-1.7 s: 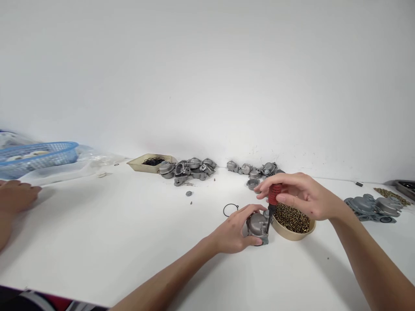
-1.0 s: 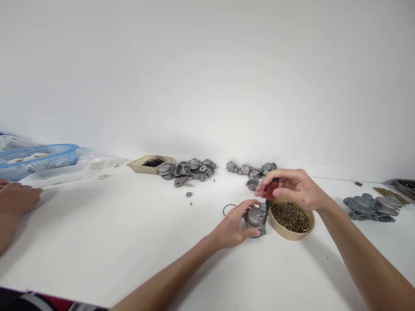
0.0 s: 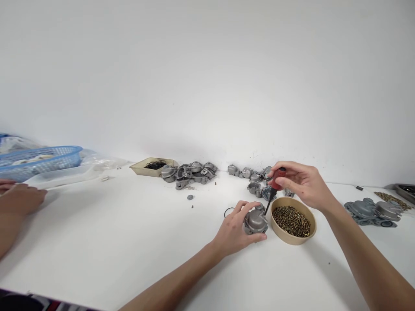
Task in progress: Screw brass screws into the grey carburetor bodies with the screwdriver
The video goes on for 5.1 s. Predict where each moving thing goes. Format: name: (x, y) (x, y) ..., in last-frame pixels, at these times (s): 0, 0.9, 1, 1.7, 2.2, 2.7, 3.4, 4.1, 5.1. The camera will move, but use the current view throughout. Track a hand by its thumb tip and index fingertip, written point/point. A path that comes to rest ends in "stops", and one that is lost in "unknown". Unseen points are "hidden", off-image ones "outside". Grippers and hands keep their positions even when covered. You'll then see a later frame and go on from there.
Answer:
red-handled screwdriver: (275, 186) (263, 197) (264, 196) (264, 194) (262, 195) (263, 195) (261, 200) stops
left hand: (265, 236)/(260, 206) (268, 243)/(265, 211) stops
right hand: (275, 180)/(271, 175) (262, 190)/(258, 183) (262, 187)/(258, 180) (267, 182)/(257, 173) (266, 185)/(252, 172) (267, 185)/(253, 172) (255, 198)/(247, 187) (260, 200)/(249, 181) (259, 198)/(248, 188)

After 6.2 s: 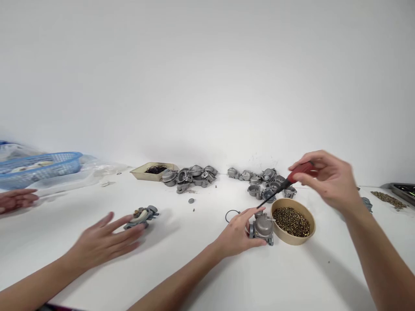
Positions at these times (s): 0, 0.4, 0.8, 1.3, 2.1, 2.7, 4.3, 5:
red-handled screwdriver: (289, 181) (303, 197) (305, 211) (301, 214) stops
grey carburetor with cover: (262, 228) (262, 229) (262, 226) (262, 226) (264, 230) (264, 231) hidden (383, 214)
left hand: (266, 244)/(264, 210) (268, 249)/(270, 212) (266, 239)/(266, 210) (267, 241)/(265, 213) (256, 213)/(263, 216) (257, 213)/(260, 220) (254, 213)/(261, 217) (260, 230)/(264, 239)
right hand: (290, 175)/(296, 167) (306, 199)/(315, 197) (306, 211)/(302, 212) (301, 215)/(295, 208) (269, 243)/(262, 222) (269, 247)/(257, 229) unknown

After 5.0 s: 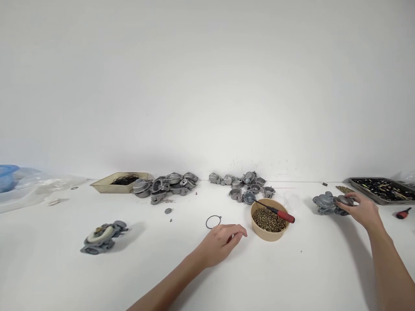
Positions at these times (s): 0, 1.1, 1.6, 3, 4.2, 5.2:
grey carburetor body with white float: (103, 237) (103, 237) hidden (238, 226) (230, 234) (231, 235)
grey carburetor bowl cover: hidden hidden hidden hidden (235, 192) (243, 199)
left hand: (239, 232)/(244, 240) (234, 228)/(240, 232) (143, 206)/(128, 203) (235, 236)/(241, 221) (245, 247)/(243, 221) (242, 250)/(240, 221)
right hand: (336, 201)/(345, 198) (319, 188)/(319, 183) (275, 213)/(269, 208) (276, 211)/(271, 208) (233, 194)/(234, 187) (238, 202)/(251, 193)

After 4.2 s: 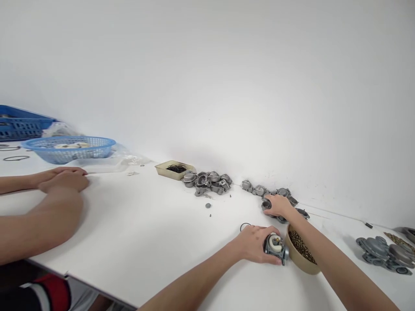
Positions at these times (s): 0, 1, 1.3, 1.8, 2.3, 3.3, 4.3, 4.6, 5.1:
red-handled screwdriver: hidden hidden hidden hidden (337, 246) (337, 246) (337, 246) (319, 233) (322, 230)
grey carburetor bowl cover: (267, 205) (287, 216) (304, 220) (303, 226) (298, 228) (284, 233) (275, 238) (277, 242) (278, 247)
left hand: (285, 267)/(280, 239) (279, 269)/(276, 237) (276, 276)/(277, 238) (274, 273)/(280, 237) (277, 269)/(276, 234) (273, 251)/(269, 239) (270, 263)/(275, 227) (275, 264)/(277, 230) (279, 268)/(278, 234)
right hand: (265, 207)/(266, 200) (283, 217)/(295, 212) (296, 219)/(297, 210) (296, 225)/(297, 218) (292, 230)/(295, 222) (278, 232)/(278, 223) (267, 236)/(271, 227) (303, 221)/(303, 223) (321, 238)/(319, 236)

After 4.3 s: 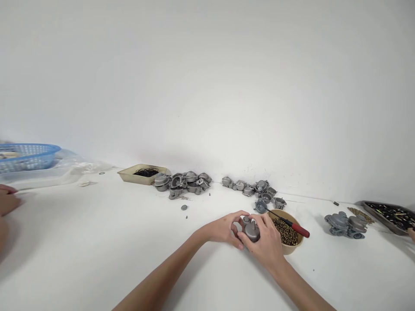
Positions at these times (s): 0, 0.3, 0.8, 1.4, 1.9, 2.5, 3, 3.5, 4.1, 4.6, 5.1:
red-handled screwdriver: (292, 225) (285, 218) (292, 214) (306, 212) (309, 213) (312, 212) (310, 215) (295, 218) stops
grey carburetor body with white float: (246, 235) (250, 240) (253, 243) stops
grey carburetor bowl cover: (251, 229) (252, 232) (253, 237) (255, 240) stops
left hand: (244, 254)/(251, 218) (250, 254)/(253, 221) (253, 256)/(254, 224) (253, 261)/(256, 225) (252, 259)/(257, 219) (261, 262)/(261, 221) stops
right hand: (242, 229)/(247, 219) (276, 208)/(277, 211) (293, 222)/(293, 220) (309, 207)/(314, 212) (309, 207)/(315, 214) (314, 203)/(319, 210) (314, 205)/(319, 217) (301, 210)/(303, 220) stops

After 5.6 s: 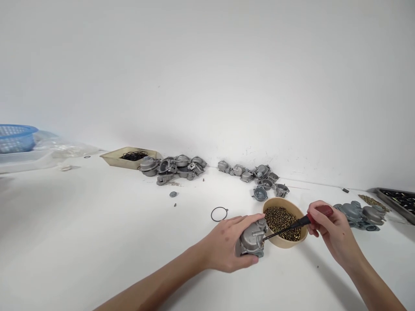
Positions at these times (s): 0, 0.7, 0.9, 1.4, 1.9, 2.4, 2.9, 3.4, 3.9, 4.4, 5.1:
red-handled screwdriver: (305, 220) (318, 210) (321, 209) (316, 209) (317, 209) (320, 208) (329, 209) (317, 220) (308, 224) stops
brass screw: hidden hidden hidden hidden hidden hidden hidden (270, 241) (262, 246) (261, 248) (261, 249)
left hand: (256, 261)/(264, 216) (257, 256)/(264, 217) (260, 256)/(264, 218) (259, 256)/(266, 223) (257, 257)/(265, 224) (259, 272)/(266, 225) (252, 261)/(266, 228) (254, 253)/(265, 229) stops
right hand: (309, 206)/(310, 217) (321, 201)/(322, 208) (322, 198)/(325, 205) (316, 199)/(320, 206) (316, 199)/(321, 205) (322, 198)/(325, 204) (333, 197)/(334, 205) (324, 204)/(321, 213) (314, 209)/(313, 219) stops

